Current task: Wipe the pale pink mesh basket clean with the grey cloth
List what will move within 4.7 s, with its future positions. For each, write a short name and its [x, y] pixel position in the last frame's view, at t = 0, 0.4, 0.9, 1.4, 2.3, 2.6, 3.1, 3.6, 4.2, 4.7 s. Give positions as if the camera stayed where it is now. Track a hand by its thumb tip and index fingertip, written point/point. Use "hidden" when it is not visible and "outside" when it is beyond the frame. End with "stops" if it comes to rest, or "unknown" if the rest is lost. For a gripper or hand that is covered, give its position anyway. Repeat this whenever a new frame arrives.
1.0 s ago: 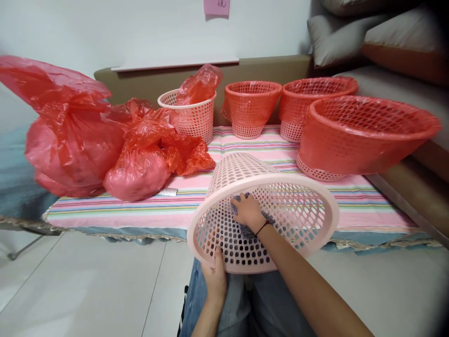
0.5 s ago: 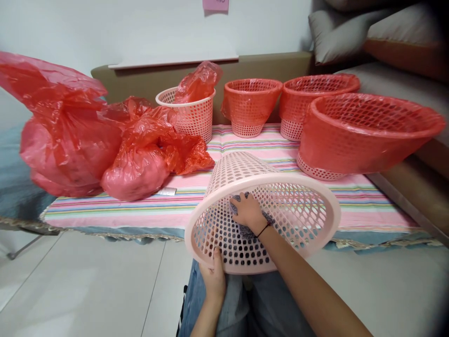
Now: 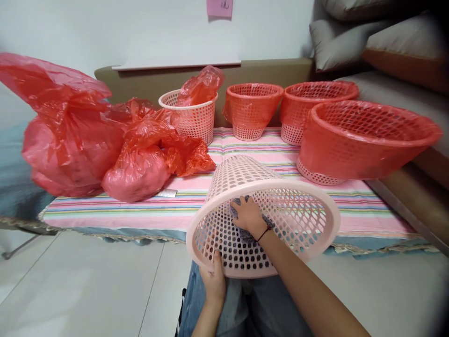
pale pink mesh basket: [258, 217] [258, 218] [257, 215] [261, 214] [258, 218] [259, 217] [261, 198] [271, 164] [262, 146] [275, 157]
grey cloth with lilac trim: [247, 221] [247, 220] [247, 250] [245, 237] [242, 219] [248, 218] [240, 200] [241, 174] [236, 169] [258, 170]
left hand: [215, 249]/[210, 236] [215, 249]/[210, 236] [217, 249]/[212, 235] [218, 249]/[214, 235] [215, 249]/[212, 236] [215, 246]/[208, 235] [219, 215]/[213, 206] [233, 162]/[226, 153] [223, 152]/[219, 148] [230, 162]/[228, 161]
right hand: [235, 218]/[232, 205] [236, 216]/[231, 206] [244, 246]/[228, 231] unknown

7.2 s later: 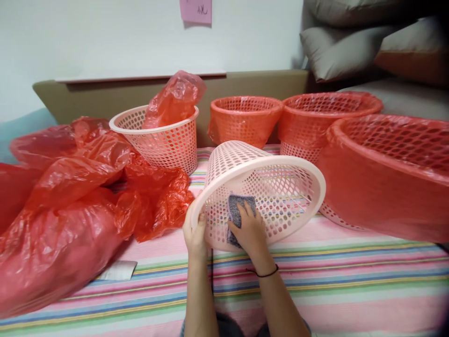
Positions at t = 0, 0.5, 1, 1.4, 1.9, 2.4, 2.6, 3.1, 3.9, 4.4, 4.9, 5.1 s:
pale pink mesh basket: [253, 195] [252, 195] [255, 193] [258, 192] [258, 193] [259, 193] [257, 193] [257, 193] [263, 192] stops
grey cloth with lilac trim: [241, 216] [239, 216] [239, 216] [239, 216] [240, 216] [240, 216] [228, 218] [256, 211] [255, 214] [242, 211] stops
left hand: [204, 211]/[198, 197] [205, 208]/[199, 196] [206, 208]/[201, 196] [207, 208]/[204, 197] [207, 207]/[204, 197] [207, 208]/[205, 197] [207, 207]/[202, 196] [212, 208]/[205, 194] [216, 209]/[209, 193] stops
right hand: [232, 221]/[238, 204] [230, 220]/[236, 203] [230, 220]/[237, 204] [230, 220]/[237, 204] [230, 220]/[237, 204] [232, 218]/[237, 204] [228, 218]/[225, 201] [253, 213]/[249, 197] [252, 213]/[249, 200] [246, 202]/[247, 188] [242, 208]/[241, 197] [233, 215]/[235, 199]

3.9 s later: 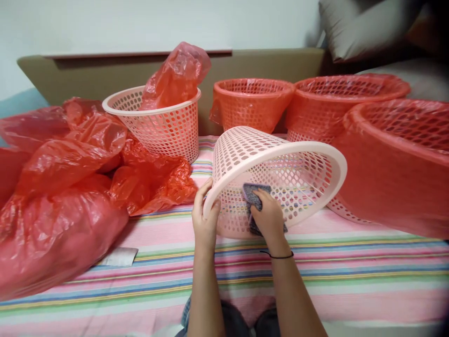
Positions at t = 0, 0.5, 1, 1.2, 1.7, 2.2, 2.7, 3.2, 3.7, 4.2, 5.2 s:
pale pink mesh basket: [269, 183] [272, 180] [271, 180] [268, 181] [259, 184] [278, 230] [249, 294] outside [277, 329] [276, 325] [284, 332]
grey cloth with lilac trim: [258, 205] [245, 202] [246, 201] [248, 202] [247, 202] [252, 243] outside outside outside outside outside
left hand: [219, 199]/[211, 182] [220, 197]/[212, 182] [221, 196]/[212, 182] [220, 196]/[213, 183] [217, 206]/[203, 195] [229, 283]/[221, 262] outside outside outside outside outside
right hand: [255, 204]/[251, 191] [250, 192]/[251, 178] [244, 199]/[243, 187] [235, 205]/[237, 190] [230, 208]/[237, 192] [236, 255]/[239, 227] outside/[218, 329] outside outside outside/[235, 312] outside

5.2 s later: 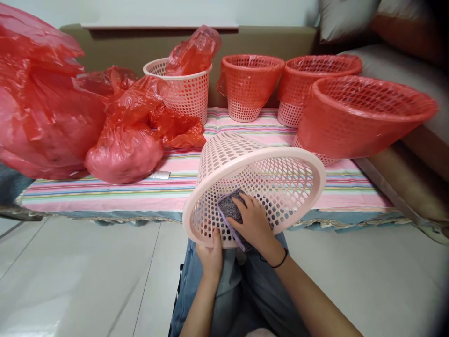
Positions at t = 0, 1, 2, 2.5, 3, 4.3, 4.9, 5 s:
grey cloth with lilac trim: [234, 215] [241, 216] [243, 216] [238, 212] [239, 214] [240, 214] [233, 210] [238, 197]
right hand: [230, 215]/[233, 199] [245, 202]/[244, 194] [251, 207]/[240, 199] [239, 216]/[233, 206] [232, 206]/[234, 198] [227, 213]/[223, 201] [236, 206]/[227, 194] [239, 195]/[232, 182]

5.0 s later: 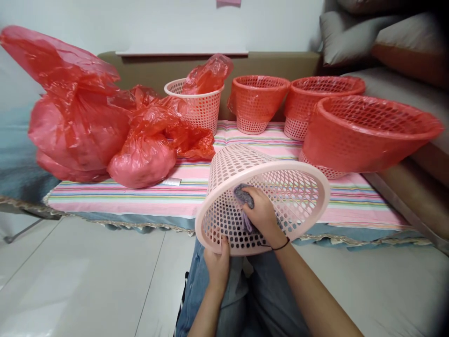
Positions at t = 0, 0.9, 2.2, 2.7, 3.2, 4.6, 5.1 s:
pale pink mesh basket: [258, 200] [260, 202] [253, 205] [249, 208] [248, 206] [254, 205] [256, 201]
grey cloth with lilac trim: [247, 205] [238, 226] [235, 200] [234, 198] [236, 200] stops
right hand: [248, 204]/[241, 190] [238, 222]/[230, 211] [228, 193]/[226, 183] [226, 192]/[225, 181] [227, 192]/[225, 182] [233, 206]/[232, 193] [252, 213]/[244, 209]

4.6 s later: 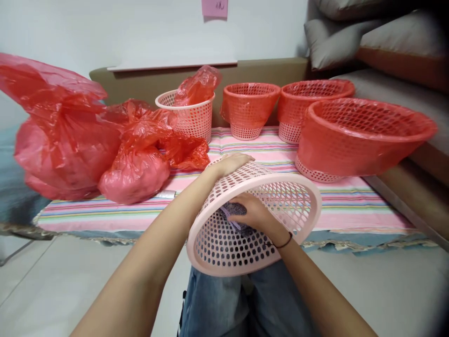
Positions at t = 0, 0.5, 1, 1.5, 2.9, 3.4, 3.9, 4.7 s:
grey cloth with lilac trim: [236, 215] [235, 214] [239, 217] [238, 217] [228, 216] [241, 258] [226, 220] [239, 260]
left hand: [248, 159]/[254, 160] [249, 157]/[253, 159] [245, 159]/[251, 160] [244, 160]/[250, 161] [238, 158]/[245, 158] [244, 159]/[249, 159] stops
right hand: [228, 219]/[228, 205] [249, 226]/[241, 222] [224, 212]/[217, 207] [227, 225]/[221, 210] [218, 208]/[216, 201] [243, 268]/[228, 248] [217, 201]/[213, 192] [243, 268]/[227, 248]

